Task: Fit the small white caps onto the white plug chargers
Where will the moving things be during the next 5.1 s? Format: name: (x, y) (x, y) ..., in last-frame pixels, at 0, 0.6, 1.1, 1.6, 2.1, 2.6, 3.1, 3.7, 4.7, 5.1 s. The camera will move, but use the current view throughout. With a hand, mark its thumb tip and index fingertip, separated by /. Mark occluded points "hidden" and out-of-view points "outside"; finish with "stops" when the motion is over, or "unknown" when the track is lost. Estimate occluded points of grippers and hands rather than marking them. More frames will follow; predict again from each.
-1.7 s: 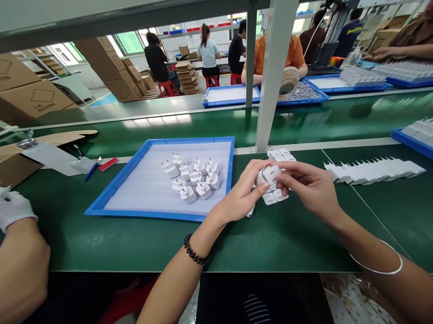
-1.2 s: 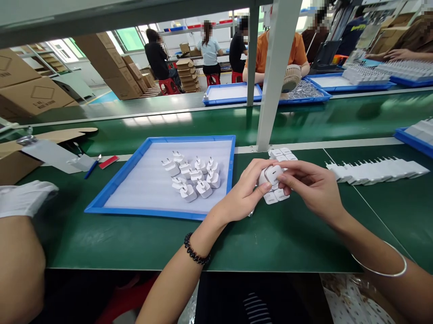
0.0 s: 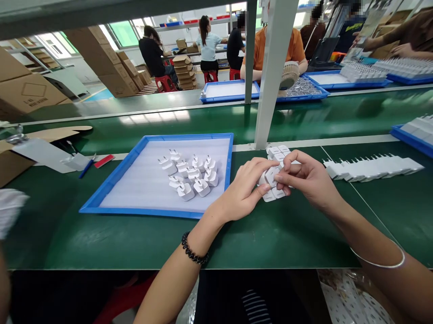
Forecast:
white plug charger: (267, 177) (267, 177) (268, 177) (269, 177) (268, 180) (266, 183) (267, 182) (264, 186) (264, 183) (258, 169)
small white cap: (273, 176) (273, 175) (272, 175) (273, 176) (271, 178) (269, 183) (269, 182) (265, 186) (265, 183) hidden
left hand: (274, 186)/(283, 166) (274, 186)/(283, 167) (275, 186)/(284, 167) (274, 187)/(284, 166) (277, 190)/(284, 171) (278, 201)/(273, 165) (276, 194)/(270, 169) (277, 185)/(267, 177) (271, 173)/(271, 171) (264, 177)/(257, 167)
right hand: (275, 176)/(286, 172) (273, 176)/(286, 172) (274, 175)/(288, 174) (274, 177)/(286, 177) (272, 179)/(284, 179) (269, 183)/(278, 180) (269, 192)/(262, 177) (267, 196)/(262, 183) (261, 191)/(264, 177) (266, 172)/(263, 160)

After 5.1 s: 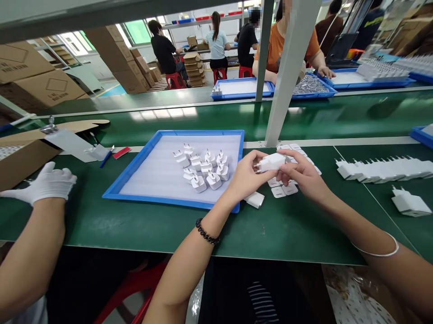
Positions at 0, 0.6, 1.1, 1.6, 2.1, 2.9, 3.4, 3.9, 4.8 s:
white plug charger: (271, 163) (238, 176) (216, 185) stops
white plug charger: (255, 200) (253, 197) (256, 198) (259, 195) (258, 194) (278, 171) (281, 170) (281, 168) (277, 170)
small white cap: hidden hidden hidden (269, 177) (272, 179) (300, 155) (294, 156) (303, 152) (290, 169)
left hand: (277, 171)/(269, 161) (221, 183)/(227, 178) (244, 195)/(252, 188) (269, 201)/(262, 186) (267, 200)/(263, 179) (290, 183)/(284, 164) (290, 179)/(283, 163) (289, 177)/(284, 165) (284, 175)/(291, 164)
right hand: (278, 167)/(276, 155) (254, 208)/(256, 195) (272, 175)/(266, 167) (263, 181)/(263, 177) (266, 180)/(270, 179) (299, 154)/(299, 157) (296, 156)/(290, 155) (304, 155)/(302, 155) (294, 169)/(282, 164)

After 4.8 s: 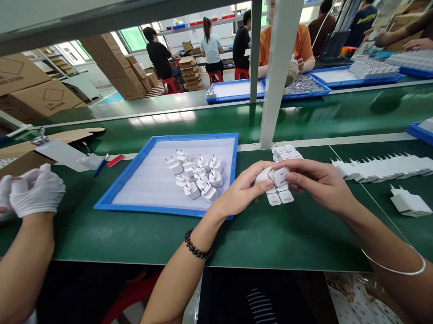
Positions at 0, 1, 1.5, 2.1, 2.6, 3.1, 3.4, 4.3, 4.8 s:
small white cap: (281, 176) (281, 178) (281, 180) (282, 181) (282, 182) (282, 184) (282, 187) (279, 182) (280, 181)
left hand: (275, 182)/(282, 169) (278, 185)/(280, 170) (279, 186)/(278, 175) (281, 187)/(279, 176) (282, 187)/(280, 176) (283, 191)/(280, 183) (283, 195)/(284, 182) (280, 186)/(279, 180) (279, 185)/(278, 178)
right hand: (285, 175)/(273, 170) (284, 178)/(276, 164) (285, 180)/(283, 174) (284, 180)/(285, 175) (285, 182)/(285, 176) (283, 185)/(290, 177) (283, 191)/(294, 179) (280, 188)/(296, 180) (279, 186)/(295, 180)

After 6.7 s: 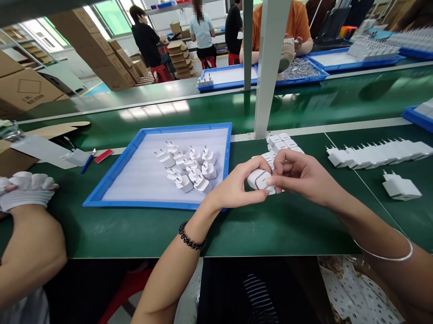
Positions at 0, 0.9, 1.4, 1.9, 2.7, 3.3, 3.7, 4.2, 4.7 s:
white plug charger: (258, 179) (256, 177) (258, 179) (258, 182) (263, 179) (259, 185) (259, 182) (211, 171) (221, 177)
left hand: (271, 194)/(268, 181) (271, 200)/(266, 174) (273, 197)/(266, 172) (268, 175)/(264, 176) (266, 174)/(272, 170) (273, 190)/(266, 180) (267, 166)/(266, 174) (220, 174)/(216, 173) (224, 179)/(221, 178)
right hand: (265, 187)/(284, 177) (264, 184)/(264, 166) (263, 189)/(255, 180) (258, 191)/(255, 183) (258, 193)/(258, 178) (259, 193)/(256, 185) (256, 191)/(256, 176) (256, 166)/(256, 161) (264, 161)/(263, 160)

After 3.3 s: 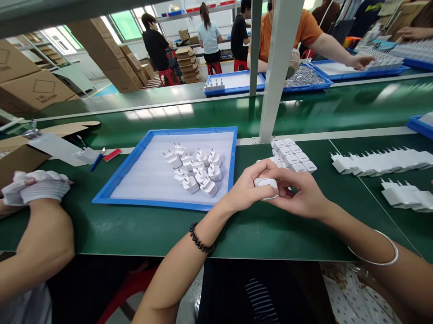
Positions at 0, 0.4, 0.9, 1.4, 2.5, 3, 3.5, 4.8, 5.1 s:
white plug charger: (266, 187) (265, 185) (218, 172) (228, 179) hidden hidden hidden hidden hidden
sheet of white caps: hidden hidden (275, 179) (275, 179) (275, 179) (275, 179) (284, 163) (275, 169) (274, 169)
left hand: (280, 193)/(273, 183) (275, 170)/(273, 177) (227, 176)/(223, 174) (230, 181)/(228, 179) (263, 184)/(261, 176) (275, 193)/(272, 184) (265, 171)/(268, 169) (269, 168)/(272, 161) (268, 167)/(269, 162)
right hand: (266, 196)/(263, 187) (262, 194)/(263, 179) (263, 169)/(262, 165) (271, 164)/(269, 163) (282, 156)/(290, 144) (281, 152)/(283, 143) (286, 146)/(279, 150) (268, 167)/(267, 167) (267, 167)/(265, 167)

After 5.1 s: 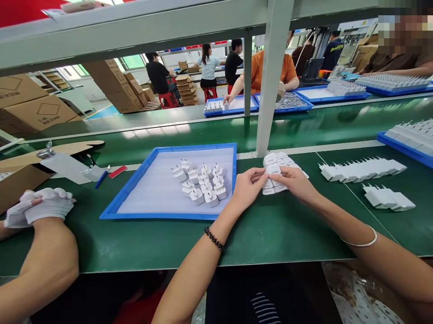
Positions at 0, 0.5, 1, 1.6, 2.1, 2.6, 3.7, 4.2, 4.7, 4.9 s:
sheet of white caps: (274, 176) (272, 178) (279, 168) (275, 177) (279, 170) (278, 175) (278, 187) (281, 179) (277, 187) (278, 194)
small white cap: hidden hidden hidden (263, 174) (242, 163) (257, 179) hidden (258, 180) hidden hidden
small white cap: hidden hidden hidden hidden hidden hidden (263, 172) (249, 171) hidden hidden
left hand: (268, 176)/(268, 172) (262, 179)/(267, 178) (243, 164)/(248, 160) (262, 173)/(265, 176) (240, 162)/(243, 167) (253, 177)/(254, 174) (257, 168)/(257, 181) (247, 171)/(246, 177) (269, 179)/(268, 173) (271, 180)/(273, 177)
right hand: (268, 176)/(266, 176) (266, 177)/(266, 180) (273, 170)/(271, 169) (268, 175)/(265, 175) (275, 167)/(272, 167) (272, 170)/(269, 168) (267, 181)/(274, 185) (271, 172)/(277, 177) (267, 179)/(280, 184) (266, 186)/(277, 191)

